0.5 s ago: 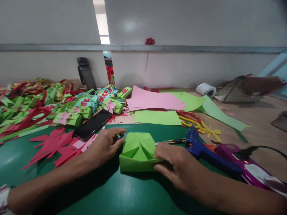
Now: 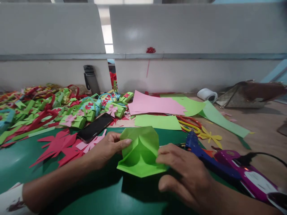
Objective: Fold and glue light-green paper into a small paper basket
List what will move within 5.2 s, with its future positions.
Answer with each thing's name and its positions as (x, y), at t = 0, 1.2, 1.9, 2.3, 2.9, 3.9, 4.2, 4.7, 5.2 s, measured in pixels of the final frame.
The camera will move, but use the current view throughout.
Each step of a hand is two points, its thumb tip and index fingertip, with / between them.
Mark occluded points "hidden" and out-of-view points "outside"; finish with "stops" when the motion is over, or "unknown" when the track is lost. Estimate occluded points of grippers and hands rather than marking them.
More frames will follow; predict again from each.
folded light-green paper basket: (141, 152) (147, 140) (154, 144) (151, 146) (152, 141) (151, 146) (151, 144) (152, 145) (148, 145)
left hand: (135, 142)/(133, 150) (153, 158)/(155, 161) (155, 167)/(154, 167) (156, 154)/(151, 168) (156, 154)/(153, 164) (159, 175)/(156, 164) (150, 165)/(157, 166) (157, 169)/(154, 176) (151, 167)/(157, 166)
right hand: (159, 175)/(159, 165) (170, 129)/(168, 122) (160, 145)/(178, 157) (162, 147)/(179, 161) (163, 141)/(167, 158) (160, 148)/(160, 155) (160, 147)/(163, 155) (158, 145)/(164, 156) (162, 150)/(160, 160)

